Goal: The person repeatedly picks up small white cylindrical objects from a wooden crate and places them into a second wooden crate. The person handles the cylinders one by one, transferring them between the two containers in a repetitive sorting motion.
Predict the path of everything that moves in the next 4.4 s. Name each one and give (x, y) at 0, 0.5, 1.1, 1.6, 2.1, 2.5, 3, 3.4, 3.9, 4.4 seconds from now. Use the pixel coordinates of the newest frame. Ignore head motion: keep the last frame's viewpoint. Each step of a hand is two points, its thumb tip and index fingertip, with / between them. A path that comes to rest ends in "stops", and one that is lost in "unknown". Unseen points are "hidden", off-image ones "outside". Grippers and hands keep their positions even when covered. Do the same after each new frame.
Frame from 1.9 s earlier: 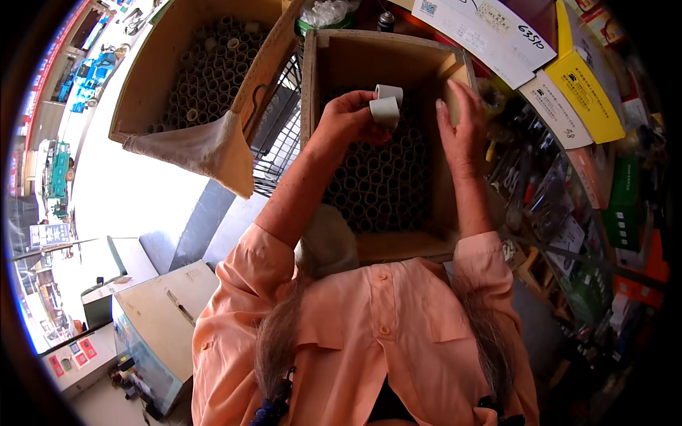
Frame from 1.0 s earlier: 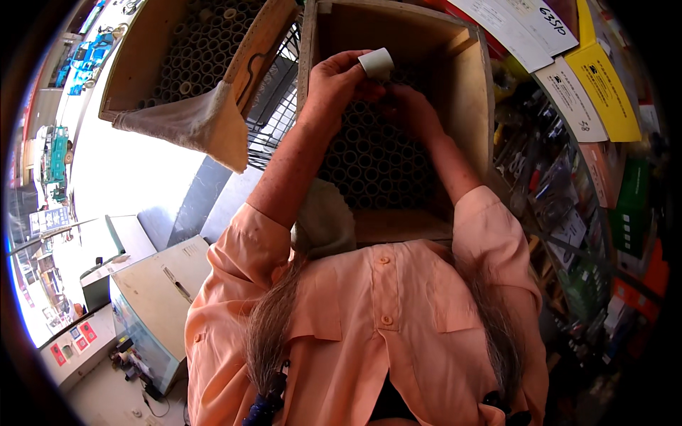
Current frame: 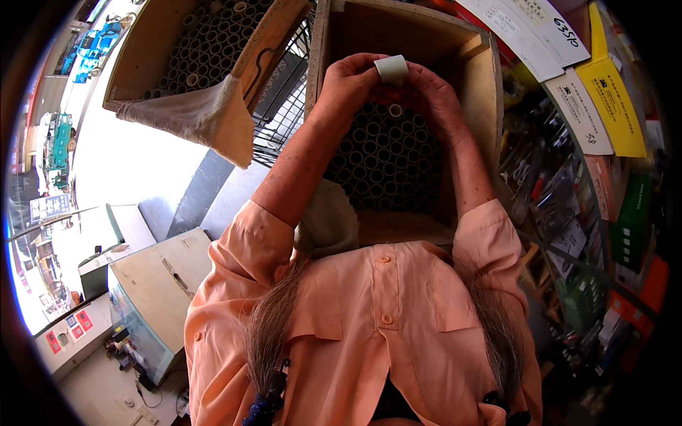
left hand: (384, 68)/(390, 61) (381, 67)/(388, 58) (378, 69)/(388, 59) (382, 67)/(385, 61) (385, 70)/(376, 61) (388, 70)/(376, 58) (388, 69)/(375, 56) (391, 71)/(381, 59) (376, 59)/(377, 44) (194, 25)/(194, 20)
right hand: (414, 70)/(395, 64) (403, 81)/(399, 60) (393, 122)/(393, 119) (406, 75)/(392, 70) (418, 69)/(410, 58) (401, 112)/(405, 99) (431, 72)/(434, 54) (481, 81)/(505, 70) (483, 82)/(505, 72) (484, 86)/(504, 73)

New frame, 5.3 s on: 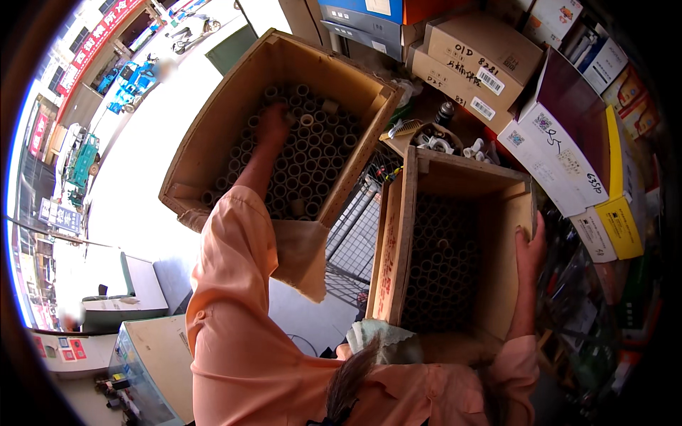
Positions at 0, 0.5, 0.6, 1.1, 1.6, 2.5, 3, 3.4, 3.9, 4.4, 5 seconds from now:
small white plastic cylinder: hidden hidden hidden hidden hidden hidden (307, 108) (336, 76) (491, 207) (473, 222) (480, 227)
small white plastic cylinder: hidden hidden hidden hidden hidden (306, 117) (305, 120) (334, 91) (486, 225) (469, 234) (475, 243)
small white plastic cylinder: hidden hidden hidden hidden hidden hidden hidden (338, 110) (494, 237) (474, 246) hidden
left hand: (286, 114)/(287, 105) (284, 116)/(290, 107) (282, 115)/(288, 107) (280, 109)/(281, 105) (288, 105)/(291, 102) (297, 109)/(303, 101) (303, 115)/(305, 108) (326, 87)/(326, 78) (480, 224)/(486, 215) (464, 236)/(469, 225) (465, 241)/(471, 230)
right hand: (522, 229)/(539, 212) (523, 231)/(541, 213) (522, 230)/(540, 213) (523, 232)/(541, 215) (522, 233)/(542, 214) (521, 232)/(541, 214) (520, 234)/(542, 216) (518, 227)/(540, 211) (519, 225)/(540, 211) (514, 230)/(526, 213) (492, 231)/(485, 221)

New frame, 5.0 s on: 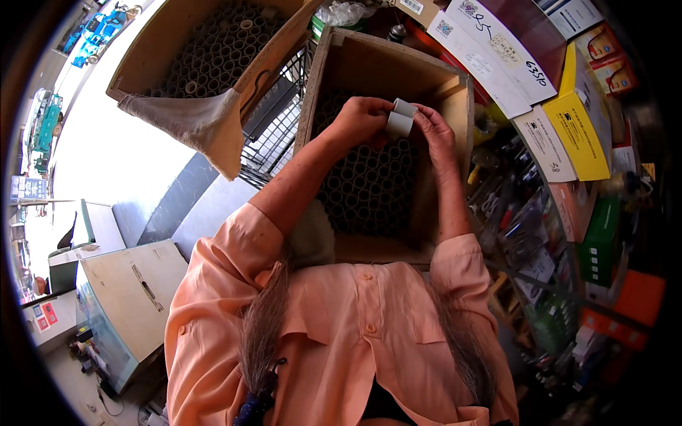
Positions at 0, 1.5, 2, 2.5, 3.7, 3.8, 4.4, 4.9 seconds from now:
small white plastic cylinder: (400, 125) (391, 98) (402, 94) hidden hidden hidden hidden hidden
left hand: (386, 120)/(396, 113) (381, 93)/(385, 90) (376, 90)/(377, 85) (378, 92)/(380, 85) (383, 98)/(371, 82) stops
right hand: (418, 113)/(412, 106) (408, 96)/(399, 89) (412, 95)/(413, 85) (414, 132)/(414, 132) (408, 126)/(410, 128) (409, 127)/(410, 130) (415, 127)/(413, 128) (455, 119)/(479, 100)

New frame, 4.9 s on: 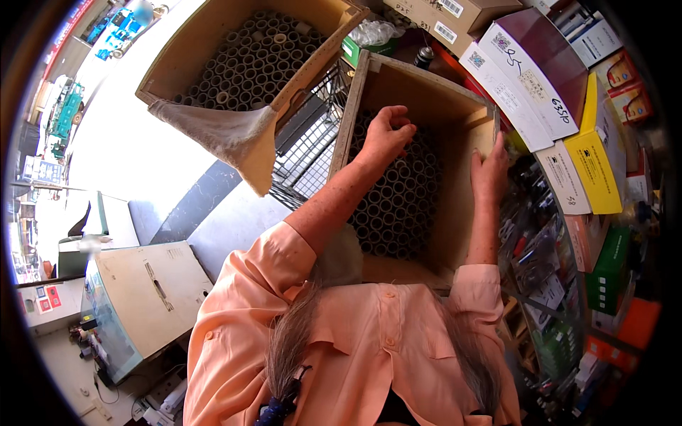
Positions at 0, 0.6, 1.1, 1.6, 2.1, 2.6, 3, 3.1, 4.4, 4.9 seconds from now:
small white plastic cylinder: hidden hidden hidden hidden hidden hidden (340, 13) (366, 30) (413, 119) (420, 133)
small white plastic cylinder: hidden hidden hidden hidden hidden (231, 53) (336, 29) (361, 48) (407, 133) (409, 146)
left hand: (414, 127)/(405, 111) (231, 61)/(234, 54) (189, 93)/(190, 93) (191, 87)/(191, 86) (231, 52)/(230, 46) (230, 49)/(225, 46) (326, 25)/(328, 17) (353, 44)/(355, 35) (405, 128)/(404, 121) (408, 142)/(408, 134)
right hand: (480, 149)/(504, 132) (479, 149)/(502, 134) (481, 151)/(503, 134) (480, 150)/(502, 134) (481, 153)/(503, 135) (477, 151)/(501, 133) (477, 150)/(501, 136) (475, 150)/(500, 135) (454, 146)/(466, 129) (431, 149)/(431, 134)

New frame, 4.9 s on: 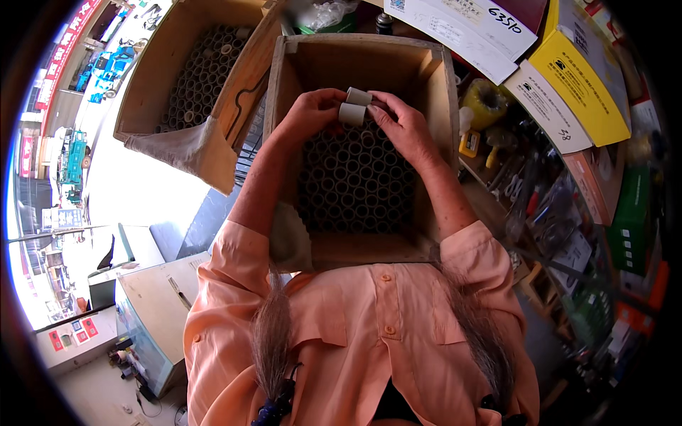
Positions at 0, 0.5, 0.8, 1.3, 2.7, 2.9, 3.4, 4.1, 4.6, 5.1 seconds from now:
small white plastic cylinder: (359, 97) (381, 89) hidden hidden hidden hidden hidden hidden hidden hidden
small white plastic cylinder: (352, 114) (357, 104) (344, 92) (348, 92) hidden hidden hidden hidden hidden hidden
small white plastic cylinder: hidden hidden hidden hidden (347, 97) (348, 99) (349, 98) (357, 80) hidden hidden
left hand: (347, 109)/(350, 101) (346, 102)/(354, 92) (333, 91)/(341, 82) (339, 89)/(345, 83) (340, 89)/(343, 83) (341, 90)/(344, 85) (342, 92)/(344, 86) (333, 84)/(331, 68) (338, 86)/(337, 74) (339, 88)/(338, 77)
right hand: (372, 110)/(373, 95) (389, 91)/(386, 83) (403, 101)/(399, 97) (405, 106)/(406, 108) (404, 94)/(401, 89) (405, 98)/(404, 95) (405, 95)/(409, 96) (357, 80)/(362, 72) (402, 100)/(403, 99) (409, 54)/(407, 46)

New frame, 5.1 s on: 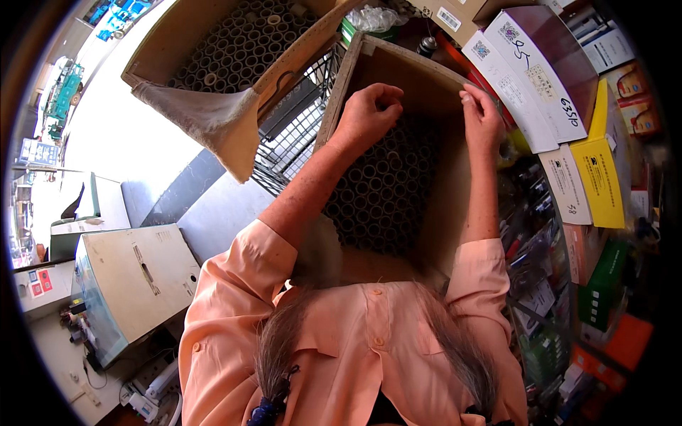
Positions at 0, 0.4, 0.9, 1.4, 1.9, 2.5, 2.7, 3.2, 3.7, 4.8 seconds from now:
small white plastic cylinders: hidden hidden hidden hidden hidden hidden hidden hidden (189, 96) (230, 61)
left hand: (398, 108)/(398, 95) (394, 105)/(396, 88) (209, 112)/(211, 112) (210, 102)/(213, 103) (171, 80)/(171, 81) (179, 78)/(177, 78) (177, 78)/(177, 76) (178, 81)/(175, 75) (182, 87)/(181, 84) (220, 63)/(221, 53)
right hand: (467, 98)/(467, 89) (480, 108)/(484, 94) (477, 111)/(479, 96) (477, 113)/(479, 97) (476, 112)/(476, 98) stops

